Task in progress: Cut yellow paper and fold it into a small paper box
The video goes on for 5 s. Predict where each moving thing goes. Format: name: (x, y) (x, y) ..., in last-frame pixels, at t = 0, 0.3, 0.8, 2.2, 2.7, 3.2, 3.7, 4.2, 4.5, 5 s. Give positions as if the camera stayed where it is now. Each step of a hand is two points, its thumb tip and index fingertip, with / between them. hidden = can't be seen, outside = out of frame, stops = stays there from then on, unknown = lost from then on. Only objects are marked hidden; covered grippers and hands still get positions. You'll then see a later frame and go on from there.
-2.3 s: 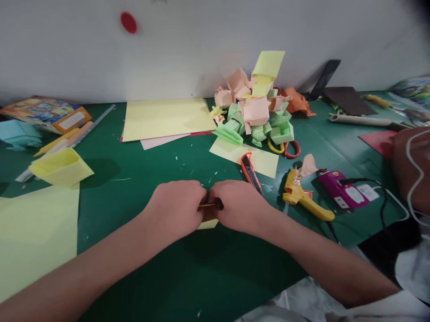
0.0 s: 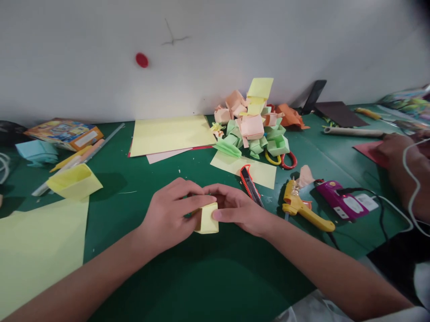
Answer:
small yellow paper box: (208, 218) (209, 222) (207, 217) (219, 213) (213, 199) (205, 204) (203, 207) (201, 207) (203, 203) (205, 199)
left hand: (204, 200)/(215, 204) (202, 201)/(213, 206) (197, 200)/(209, 203) (207, 222)/(221, 188) (204, 208)/(210, 186) (197, 197)/(197, 195) (192, 199)/(190, 210) (192, 200)/(193, 203) (197, 197)/(196, 188) (199, 202)/(205, 186)
right hand: (212, 216)/(201, 195) (209, 209)/(201, 195) (209, 211)/(201, 191) (219, 197)/(204, 199) (226, 185)/(205, 190) (209, 207)/(203, 191) (206, 216)/(201, 194) stops

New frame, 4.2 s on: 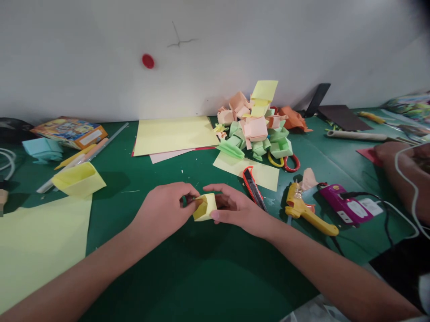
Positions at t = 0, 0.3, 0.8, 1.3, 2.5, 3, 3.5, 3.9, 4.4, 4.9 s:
small yellow paper box: (204, 207) (206, 204) (209, 200) (210, 199) (218, 209) (219, 210) (217, 206) (213, 201) (212, 203) (219, 208)
left hand: (195, 200)/(196, 203) (200, 198)/(200, 188) (203, 203)/(209, 186) (205, 207)/(209, 183) (211, 222)/(220, 190) (213, 223)/(218, 186) (213, 217)/(218, 189) (207, 211)/(214, 187) (207, 211)/(219, 187) (210, 216)/(223, 193)
right hand: (210, 216)/(205, 192) (210, 213)/(205, 191) (209, 215)/(206, 189) (215, 207)/(208, 182) (224, 199)/(221, 201) (227, 201)/(222, 205) (224, 202)/(221, 203) (222, 195)/(214, 196) (218, 201)/(212, 199) (224, 196)/(221, 201)

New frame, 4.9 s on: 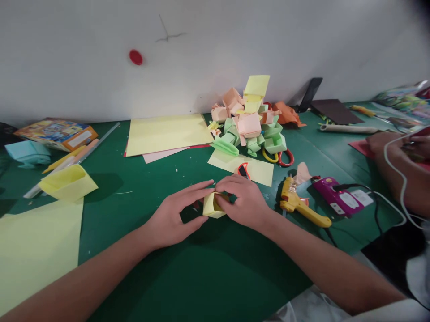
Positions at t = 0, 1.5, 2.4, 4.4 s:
small yellow paper box: (214, 206) (200, 193) (200, 196) (114, 166)
large yellow paper sheet: (36, 250) (36, 250) (36, 250) (168, 254)
left hand: (205, 214)/(217, 191) (194, 203)/(198, 180) (193, 204)/(199, 183) (151, 293)/(180, 276)
right hand: (218, 194)/(216, 198) (207, 216)/(204, 173) (217, 199)/(208, 197) (207, 204)/(179, 203)

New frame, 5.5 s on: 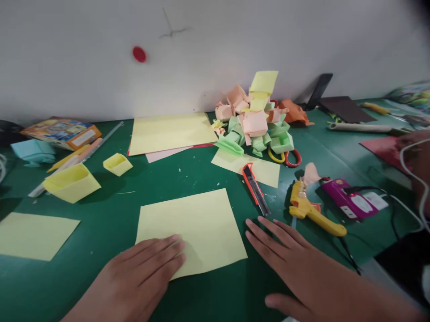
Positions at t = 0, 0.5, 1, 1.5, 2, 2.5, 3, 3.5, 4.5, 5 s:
large yellow paper sheet: (190, 233) (188, 228) (180, 215) (186, 207) (182, 214) (188, 225) (193, 221) (195, 217) stops
left hand: (164, 278)/(188, 261) (158, 262)/(182, 249) (154, 259)/(164, 246) (144, 239)/(156, 226) (145, 248)/(159, 233) (136, 247)/(153, 220) (152, 260)/(188, 246) (145, 258)/(186, 233) (151, 253)/(186, 234) (150, 252)/(185, 234)
right hand: (266, 290)/(246, 239) (282, 258)/(267, 248) (218, 216)/(217, 224) (228, 201)/(224, 207) (231, 202)/(225, 207) (223, 213)/(217, 217) (219, 204)/(215, 207) (202, 242)/(191, 225) stops

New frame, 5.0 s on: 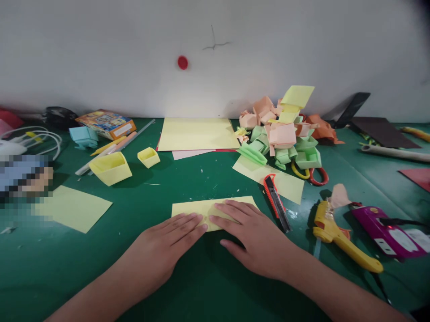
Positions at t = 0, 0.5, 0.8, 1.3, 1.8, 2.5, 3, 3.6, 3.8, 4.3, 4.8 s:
left hand: (173, 240)/(206, 230) (171, 241)/(209, 228) (170, 240)/(208, 226) (171, 239)/(207, 227) (179, 242)/(205, 231) (159, 237)/(176, 247) (158, 241)/(172, 248) (167, 234)/(189, 236) (166, 236)/(189, 239) (164, 235)/(191, 237) (165, 234)/(188, 240)
right hand: (224, 240)/(211, 222) (224, 240)/(210, 220) (224, 240)/(210, 220) (225, 239)/(210, 218) (225, 242)/(211, 220) (225, 242)/(212, 219) (224, 245)/(211, 219) (222, 243)/(210, 220) (221, 249)/(205, 222) (204, 275)/(194, 229) (213, 264)/(201, 228)

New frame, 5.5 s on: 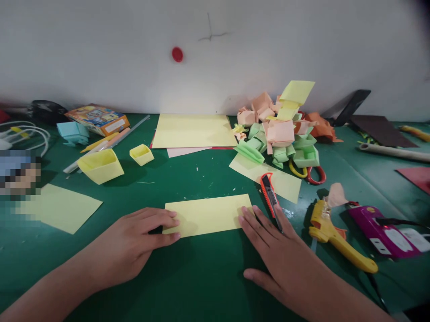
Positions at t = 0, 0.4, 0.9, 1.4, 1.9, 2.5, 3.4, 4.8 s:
left hand: (152, 234)/(181, 240) (154, 235)/(180, 239) (178, 236)/(188, 229) (171, 226)/(184, 217) (173, 234)/(199, 227) (169, 236)/(199, 225) (188, 264)/(201, 224) (208, 268)/(205, 225)
right hand: (244, 270)/(237, 221) (255, 264)/(244, 223) (223, 238)/(217, 226) (231, 219)/(222, 215) (226, 219)/(219, 215) (229, 237)/(205, 225) (216, 266)/(204, 223) (212, 263)/(203, 224)

